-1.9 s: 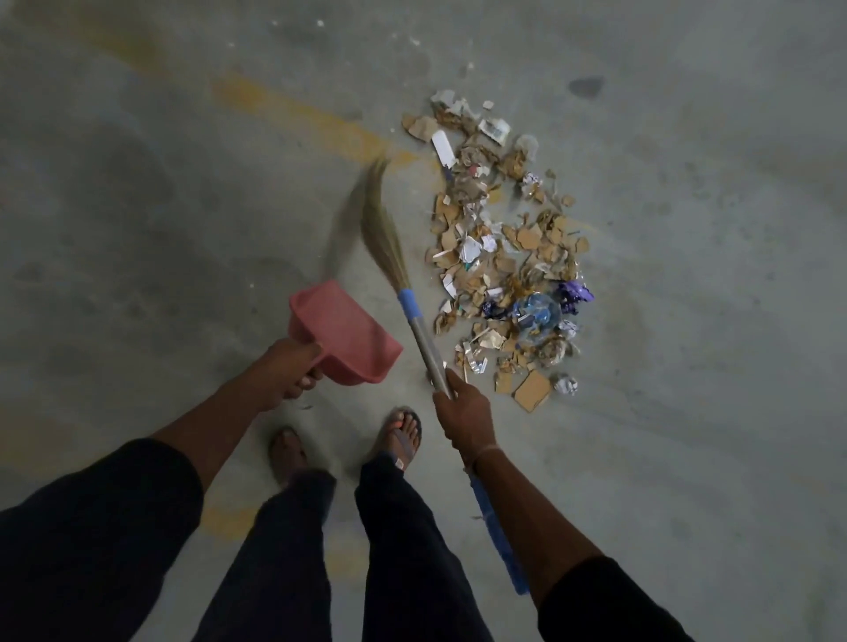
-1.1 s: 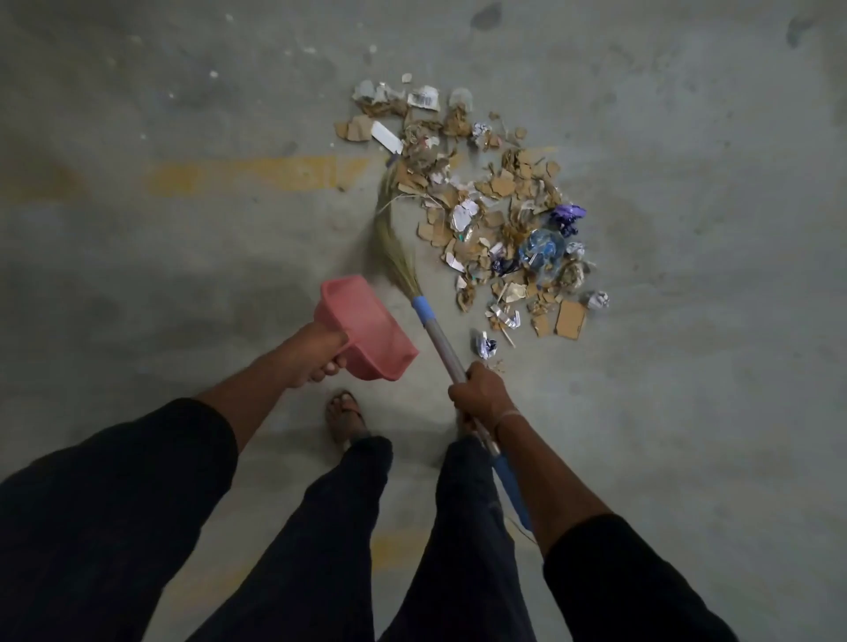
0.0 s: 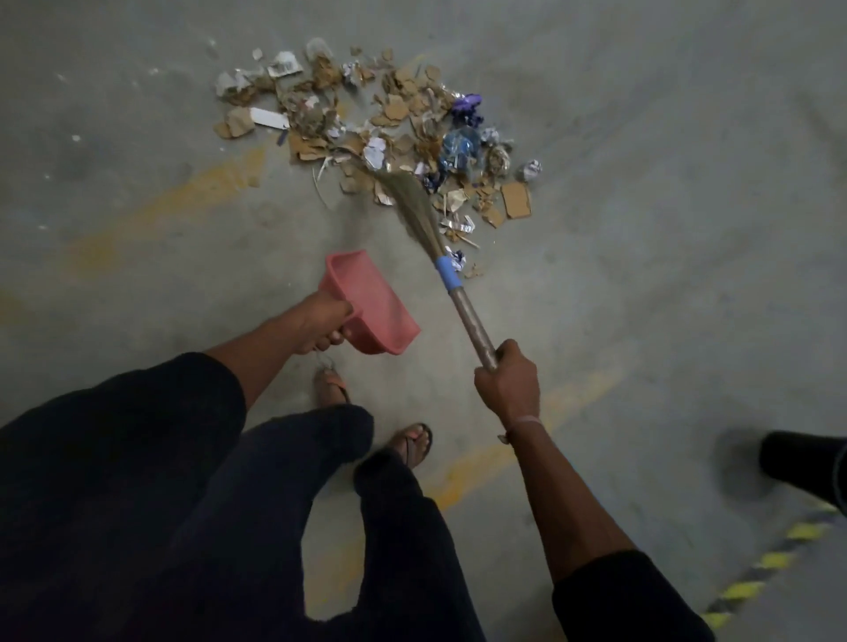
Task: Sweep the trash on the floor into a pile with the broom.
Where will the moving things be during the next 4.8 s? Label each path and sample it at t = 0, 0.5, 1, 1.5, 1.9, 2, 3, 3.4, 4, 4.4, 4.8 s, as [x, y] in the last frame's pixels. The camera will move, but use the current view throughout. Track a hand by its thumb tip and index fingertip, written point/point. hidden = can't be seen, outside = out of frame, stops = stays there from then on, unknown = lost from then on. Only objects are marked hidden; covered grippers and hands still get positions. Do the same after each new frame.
grass broom with blue and silver handle: [449, 273] [496, 295] [367, 248] [339, 229] [315, 180] [294, 163] [112, 23] [180, 42] [196, 41] [211, 19] [283, 52]
red plastic dustpan: [371, 303] [354, 291] [275, 260] [263, 249] [218, 219] [201, 209] [88, 94] [94, 83] [109, 62] [102, 64] [147, 77]
pile of cardboard and paper scraps: [397, 143] [376, 131] [355, 109] [334, 100] [318, 95] [317, 93] [358, 101] [378, 110] [388, 121] stops
left hand: [355, 311]/[350, 324] [339, 297]/[331, 313] [259, 265]/[247, 282] [244, 255]/[238, 270] [199, 227]/[192, 244] [185, 217]/[177, 235] [73, 107]/[71, 116] [76, 92]/[70, 101] [92, 61]/[86, 74] [86, 62]/[84, 69] [129, 81]/[123, 93]
right hand: [487, 372]/[496, 363] [463, 349]/[461, 351] [345, 303]/[339, 308] [310, 296]/[303, 297] [266, 261]/[264, 260] [253, 246]/[249, 247] [130, 96]/[129, 114] [176, 102]/[162, 109] [194, 117]/[210, 131] [209, 94]/[227, 101] [283, 118]/[299, 105]

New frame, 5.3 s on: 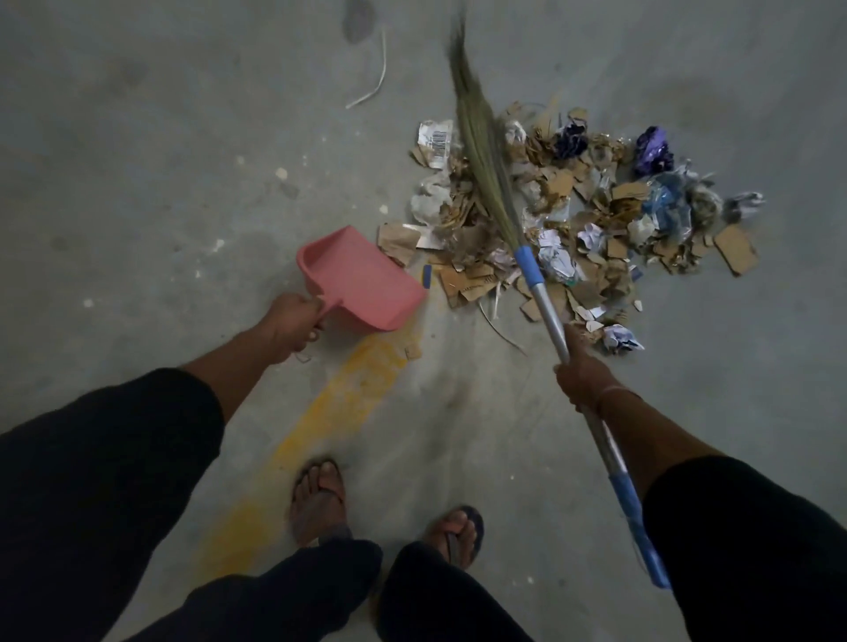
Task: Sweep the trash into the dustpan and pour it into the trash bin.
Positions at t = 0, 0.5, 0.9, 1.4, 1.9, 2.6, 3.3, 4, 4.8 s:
grass broom with blue and silver handle: [529, 266] [492, 319] [501, 303] [541, 292] [503, 337] [613, 391] outside outside outside
red plastic dustpan: [360, 279] [380, 266] [380, 264] [378, 265] [391, 266] [451, 242] [755, 238] outside outside
pile of cardboard and paper scraps: [569, 212] [594, 223] [597, 225] [601, 223] [640, 213] stops
clump of cardboard scraps and tissue: hidden [399, 262] [398, 260] [410, 255] [406, 259] [465, 236] [780, 227] outside outside
crumpled white paper: hidden hidden hidden hidden [487, 284] [600, 251] outside outside outside
left hand: [326, 296]/[327, 315] [349, 282]/[352, 304] [351, 286]/[352, 304] [342, 291]/[345, 304] [359, 303]/[367, 314] [403, 321]/[411, 332] [646, 355]/[648, 375] outside outside
right hand: [559, 367]/[565, 322] [556, 422]/[552, 371] [546, 376]/[564, 371] [571, 355]/[577, 344] [542, 407]/[547, 382] [661, 530]/[675, 479] outside outside outside

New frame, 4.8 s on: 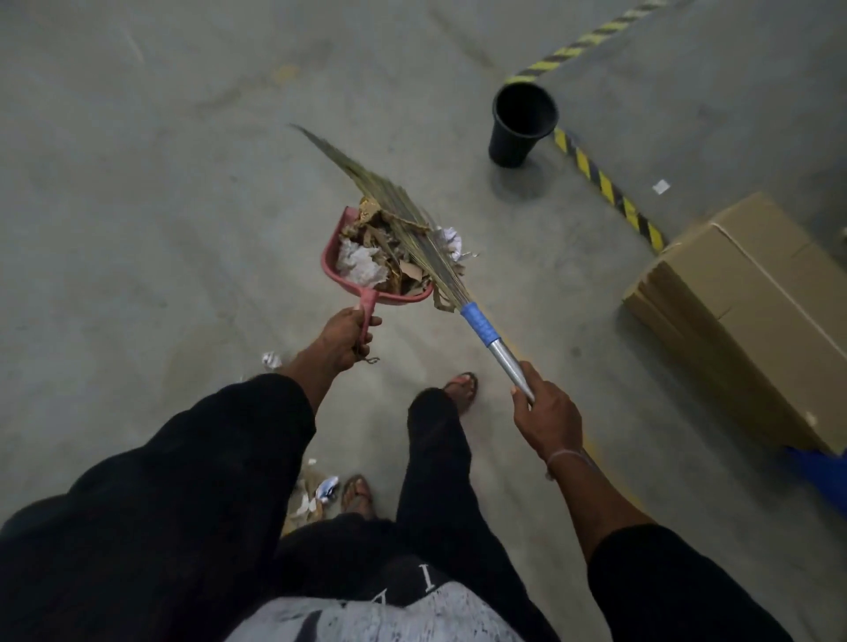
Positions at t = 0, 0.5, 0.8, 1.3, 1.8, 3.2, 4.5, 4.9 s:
grass broom with blue and silver handle: [480, 324] [548, 172] [566, 122] [577, 102] [582, 99] [585, 90] [601, 109] [609, 106]
red plastic dustpan: [379, 257] [461, 114] [495, 70] [523, 70] [532, 85] [533, 80] [537, 48] [546, 57]
clump of cardboard scraps and tissue: [379, 252] [441, 154] [477, 127] [509, 131] [522, 139] [528, 128] [523, 134] [523, 134]
crumpled white paper: [450, 242] [529, 95] [554, 54] [574, 49] [582, 58] hidden hidden hidden
left hand: [360, 312]/[370, 319] [443, 163]/[451, 168] [473, 108]/[481, 117] [501, 94]/[507, 102] [511, 97]/[518, 102] [522, 57]/[519, 64] [535, 46]/[525, 58] [543, 55]/[533, 70]
right hand: [518, 393]/[525, 363] [579, 227]/[586, 206] [588, 168]/[596, 152] [590, 135]/[600, 125] [591, 130]/[602, 119] [592, 124]/[603, 110] [612, 144]/[623, 130] [622, 140]/[626, 129]

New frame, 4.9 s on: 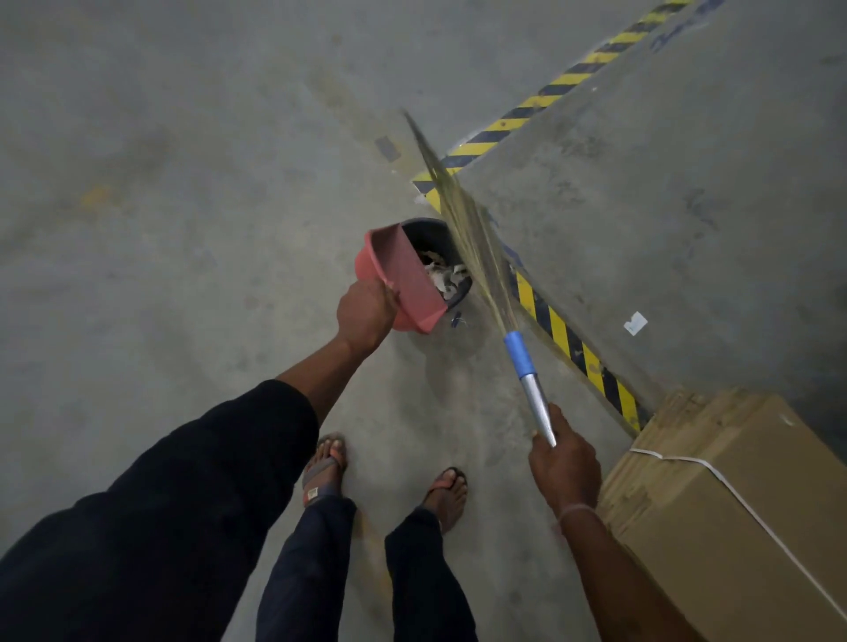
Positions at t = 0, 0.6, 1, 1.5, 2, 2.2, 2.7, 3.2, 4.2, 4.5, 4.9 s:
grass broom with blue and silver handle: [519, 355] [560, 334] [536, 343] [504, 419] [452, 506] [450, 509] [471, 460] [467, 487] [454, 466] [478, 431] [494, 355]
red plastic dustpan: [401, 278] [416, 281] [409, 309] [369, 355] [330, 453] [321, 473] [348, 463] [358, 447] [338, 359] [370, 318] [413, 309]
crumpled white paper: hidden [498, 270] [461, 316] [416, 374] [371, 432] [355, 441] [381, 422] [373, 418] [335, 318] [370, 274] [398, 279]
left hand: [390, 281]/[382, 296] [391, 296]/[390, 310] [373, 336]/[376, 338] [330, 376]/[338, 382] [317, 458]/[304, 465] [311, 478]/[302, 481] [339, 474]/[334, 490] [350, 460]/[349, 476] [310, 412]/[319, 397] [341, 359]/[350, 351] [400, 301]/[400, 295]
right hand: [537, 438]/[548, 406] [568, 399]/[566, 396] [551, 386]/[549, 377] [527, 471]/[522, 461] [485, 573]/[475, 547] [490, 581]/[483, 540] [505, 514]/[508, 487] [502, 542]/[501, 510] [499, 551]/[498, 506] [515, 525]/[520, 480] [525, 432]/[533, 390]

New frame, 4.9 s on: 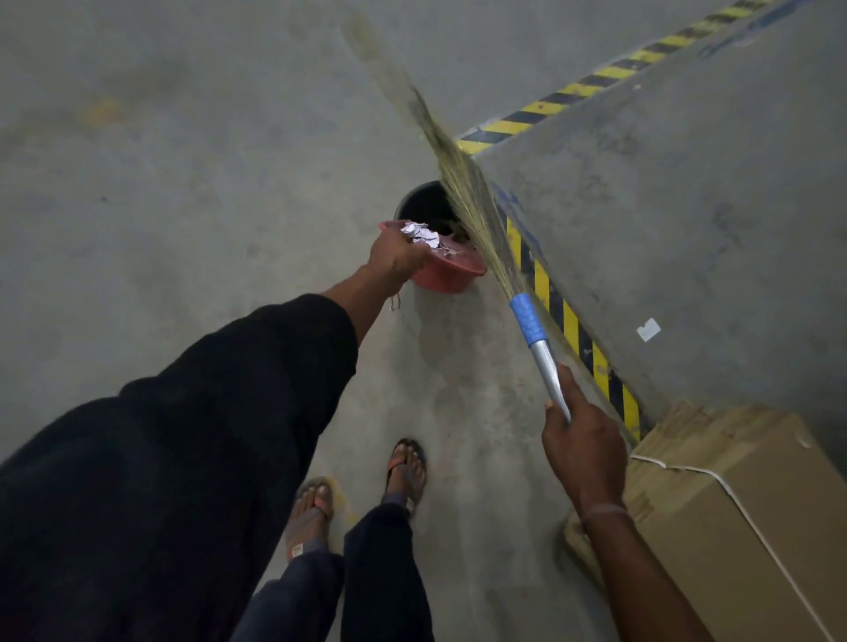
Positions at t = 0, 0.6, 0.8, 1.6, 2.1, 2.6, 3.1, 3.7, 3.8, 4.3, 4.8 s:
grass broom with blue and silver handle: [528, 319] [528, 292] [526, 285] [346, 279] outside outside outside hidden hidden hidden outside
red plastic dustpan: [441, 261] [447, 262] [442, 243] [185, 405] outside outside outside hidden hidden hidden outside
left hand: [429, 249]/[428, 245] [428, 240]/[418, 242] [426, 238]/[417, 246] [162, 446]/[190, 452] outside outside outside unknown
right hand: [552, 407]/[568, 362] [553, 376]/[568, 333] [551, 373]/[564, 328] [420, 351]/[404, 335] outside outside outside outside outside unknown

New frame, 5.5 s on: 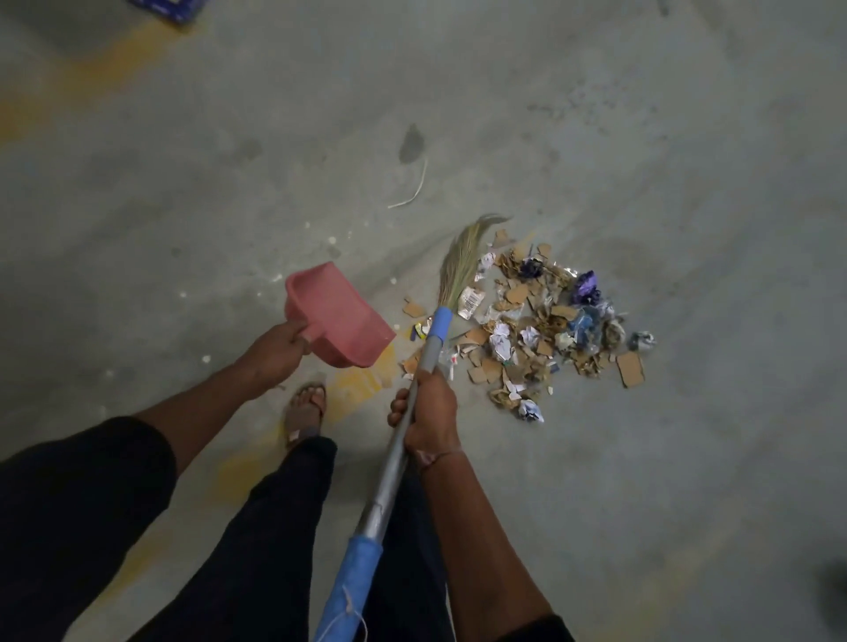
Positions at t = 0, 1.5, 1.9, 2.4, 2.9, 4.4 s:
grass broom with blue and silver handle: [441, 323] [500, 372] [556, 377] [566, 362] [522, 404] [503, 398]
red plastic dustpan: [339, 315] [389, 348] [400, 383] [408, 381] [442, 358] [430, 323]
pile of cardboard and paper scraps: [536, 324] [547, 347] [539, 361] [529, 349] [528, 348] [519, 337]
left hand: [318, 326]/[313, 324] [375, 356]/[373, 355] [387, 390]/[385, 393] [395, 389]/[395, 394] [428, 362]/[426, 368] [408, 325]/[405, 320]
right hand: [420, 378]/[414, 372] [500, 431]/[504, 408] [551, 436]/[561, 423] [564, 411]/[571, 401] [529, 460]/[538, 441] [504, 456]/[515, 429]

